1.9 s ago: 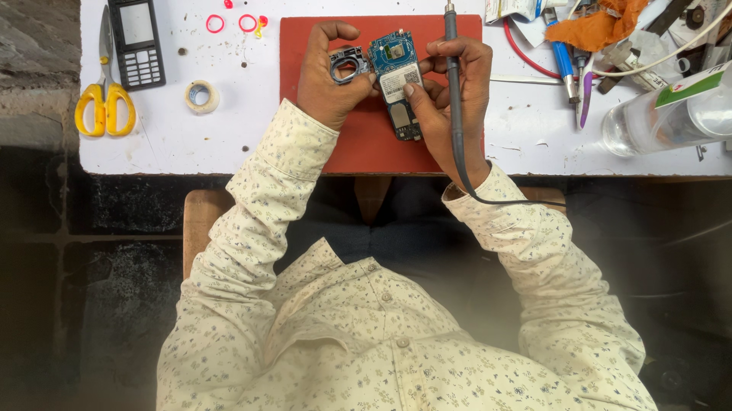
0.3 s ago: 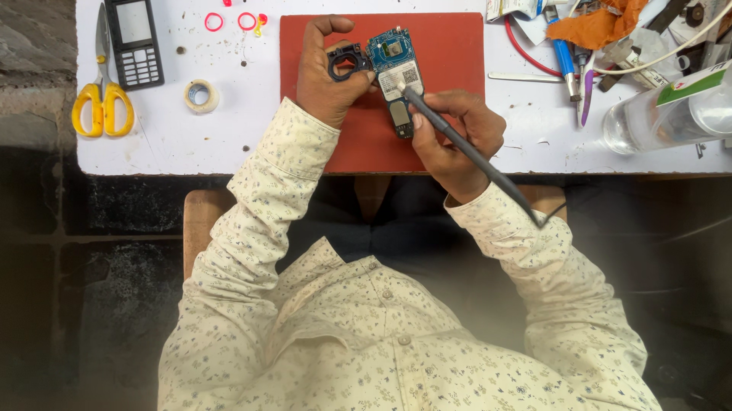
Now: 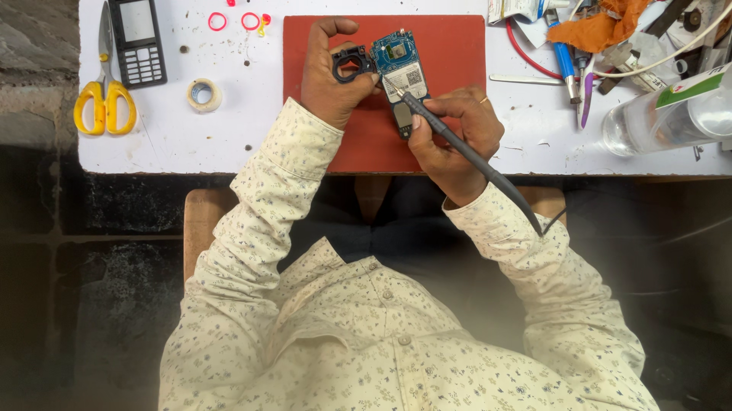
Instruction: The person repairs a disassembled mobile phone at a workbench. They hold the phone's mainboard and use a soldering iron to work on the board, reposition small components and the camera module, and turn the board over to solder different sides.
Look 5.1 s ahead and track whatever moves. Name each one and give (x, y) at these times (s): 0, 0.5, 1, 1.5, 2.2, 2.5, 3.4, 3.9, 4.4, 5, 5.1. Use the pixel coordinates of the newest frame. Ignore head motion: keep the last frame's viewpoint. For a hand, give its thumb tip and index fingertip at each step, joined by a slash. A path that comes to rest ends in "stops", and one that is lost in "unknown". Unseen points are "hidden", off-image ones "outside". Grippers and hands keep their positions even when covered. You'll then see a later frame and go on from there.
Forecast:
grey soldering iron: (450, 136) (449, 131) (450, 129) (450, 129) (447, 133) (448, 132) (449, 131) (449, 131) (464, 129) (459, 110) (460, 108)
right hand: (420, 113)/(431, 106) (415, 108)/(426, 103) (414, 105)/(427, 101) (414, 106)/(427, 101) (413, 108)/(424, 102) (414, 108)/(424, 101) (413, 106)/(425, 101) (415, 107)/(424, 100) (437, 103)/(447, 93) (429, 85)/(446, 71) (432, 82)/(448, 74)

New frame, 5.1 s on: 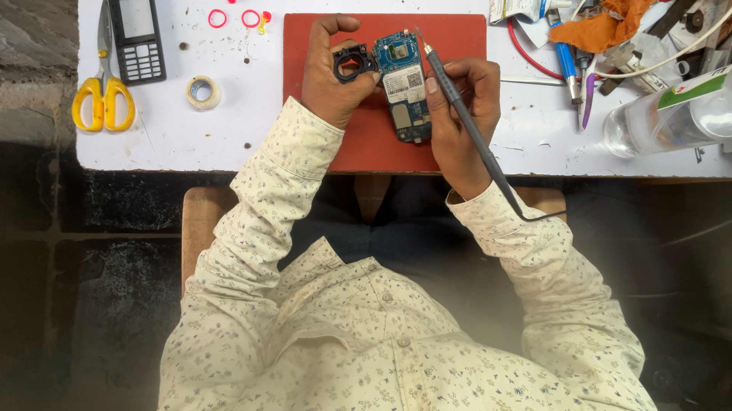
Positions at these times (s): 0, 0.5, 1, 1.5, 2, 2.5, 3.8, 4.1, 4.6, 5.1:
blue phone mainboard: (404, 87) (403, 88) (397, 91) (384, 100) stops
grey soldering iron: (460, 107) (470, 105) (503, 87) (503, 88) (566, 36) hidden (464, 233) (397, 191) (388, 207) (390, 209)
black plastic frame with round opening: (351, 63) (351, 64) (350, 64) (345, 60) (338, 77) stops
left hand: (375, 72)/(356, 20) (385, 74)/(356, 26) (379, 63)/(352, 31) (350, 47)/(334, 27) (343, 49)/(323, 32) (380, 71)/(372, 72) (472, 241)/(472, 240) (416, 210)/(417, 206) (406, 226)/(407, 220) (404, 225)/(406, 221)
right hand: (431, 81)/(447, 73) (455, 81)/(460, 65) (484, 66)/(490, 46) (483, 61)/(489, 42) (562, 30)/(564, 14) outside/(712, 40) (453, 255)/(516, 213) (545, 318)/(532, 314) (674, 136)/(670, 139) (664, 123)/(668, 140)

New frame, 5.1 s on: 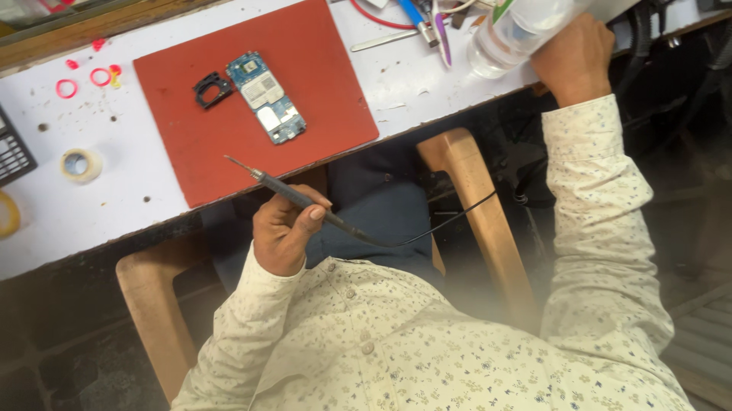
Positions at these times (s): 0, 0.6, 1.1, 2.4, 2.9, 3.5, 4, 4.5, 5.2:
grey soldering iron: (300, 200) (292, 205) (299, 208) (289, 213) (292, 216) (291, 210) (293, 214) (292, 201) (412, 176)
small round speaker: hidden hidden (423, 82) hidden (385, 89) stops
small translucent plastic packet: hidden hidden (407, 100) (381, 59) (388, 55) stops
left hand: (319, 210)/(324, 206) (313, 214)/(320, 214) (314, 217)/(321, 215) (306, 224)/(315, 219) (308, 225)/(317, 221) (313, 220)/(318, 215) (316, 223)/(321, 219) (318, 211)/(324, 207) (423, 191)/(429, 185)
right hand: (535, 19)/(546, 35) (540, 30)/(544, 37) (434, 87)/(427, 80) (392, 78)/(383, 73) (368, 99)/(361, 74) outside unknown

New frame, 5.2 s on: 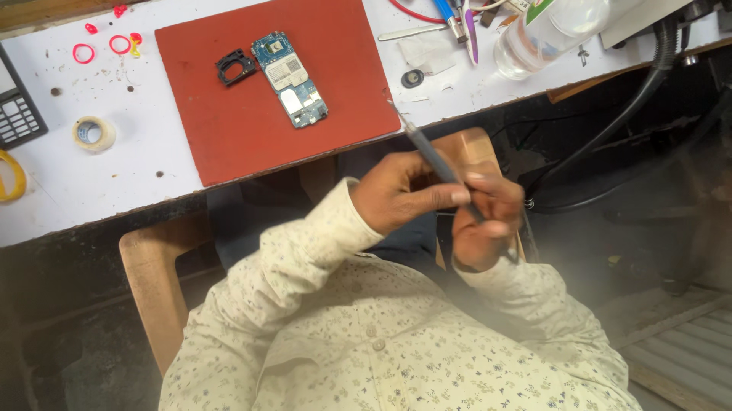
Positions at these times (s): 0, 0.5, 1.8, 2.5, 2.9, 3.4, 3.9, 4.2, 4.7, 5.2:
blue phone mainboard: (289, 79) (289, 79) (289, 79) (288, 63) (294, 61) stops
grey soldering iron: (441, 169) (553, 137) (451, 29) (335, 51) (342, 47) (357, 41) (342, 14) (339, 14) (351, 13) (331, 17)
small round speaker: (413, 78) (421, 77) (248, 82) hidden hidden hidden hidden hidden (278, 32) (279, 36)
left hand: (452, 185)/(456, 180) (418, 88)/(411, 78) (254, 86)/(249, 71) (261, 10)/(258, 4) (265, 10)/(268, 1) (274, 18)/(271, 13) (285, 30)/(278, 24) (288, 33)/(280, 26) (291, 39)/(276, 30) (290, 45)/(277, 36)
right hand: (508, 233)/(487, 171) (564, 211)/(552, 146) (408, 39)/(425, 26) (301, 116)/(318, 69) (303, 113)/(325, 72) (319, 89)/(339, 64) (295, 40)/(316, 12) (294, 34)/(315, 15) (304, 37)/(325, 15) (296, 38)/(307, 29)

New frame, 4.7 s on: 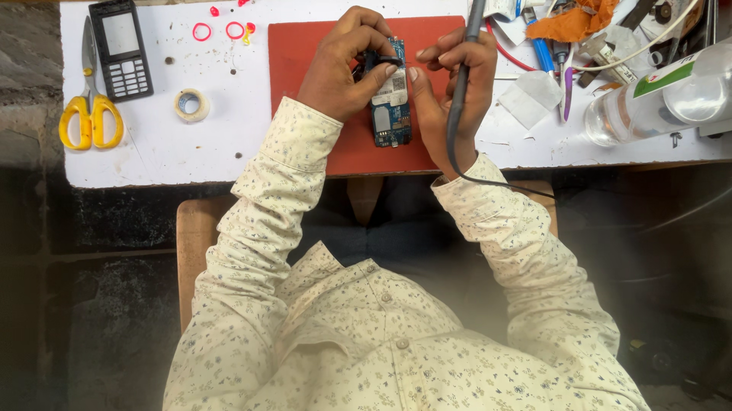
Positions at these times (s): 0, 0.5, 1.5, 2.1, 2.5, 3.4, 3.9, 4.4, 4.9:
grey soldering iron: (465, 63) (447, 64) (469, 68) (447, 69) (440, 69) (445, 69) (449, 69) (456, 68) (461, 67)
small round speaker: (387, 62) (386, 65) (386, 64) (386, 67) (384, 67) (385, 71) (388, 77) (389, 72) (391, 69)
left hand: (396, 70)/(387, 61) (393, 75)/(385, 65) (394, 71)/(383, 66) (392, 74)/(382, 67) (389, 74)/(380, 69) (387, 80)/(380, 73) (393, 87)/(384, 76) (397, 83)/(386, 73) (399, 82)/(394, 70)
right hand: (411, 72)/(442, 60) (405, 73)/(425, 71) (429, 62)/(451, 55) (404, 76)/(426, 73) (403, 76)/(420, 76) (404, 80)/(427, 69) (414, 82)/(434, 65) (422, 79)/(440, 63) (430, 71)/(447, 57)

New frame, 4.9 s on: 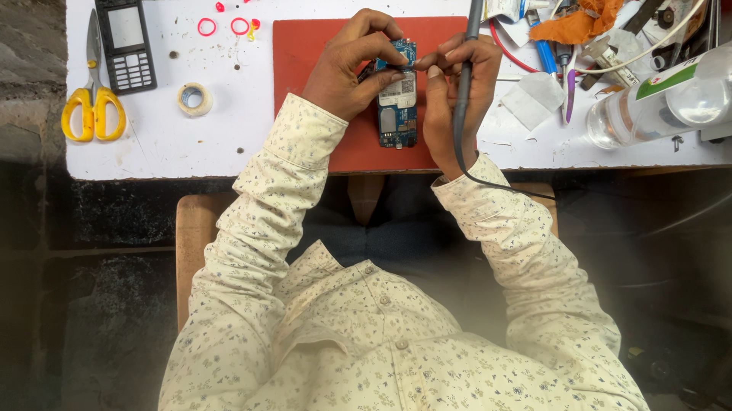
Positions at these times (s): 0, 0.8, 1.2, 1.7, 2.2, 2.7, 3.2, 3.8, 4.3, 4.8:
grey soldering iron: (467, 66) (459, 66) (459, 66) (452, 68) (447, 68) (445, 69) (451, 69) (451, 71) (448, 66) (446, 66)
left hand: (403, 80)/(399, 68) (396, 68)/(393, 63) (395, 70)/(389, 65) (399, 75)/(388, 69) (404, 77)/(404, 47) (399, 66)/(393, 60) (400, 70)/(393, 68) (399, 68)/(390, 69) (390, 63)/(382, 59) (392, 66)/(378, 65)
right hand: (435, 70)/(453, 56) (421, 70)/(442, 55) (431, 73)/(443, 53) (412, 65)/(436, 59) (412, 64)/(429, 61) (413, 64)/(429, 60) (413, 71)/(438, 58) (417, 72)/(437, 59) (410, 77)/(434, 49) (403, 73)/(431, 50)

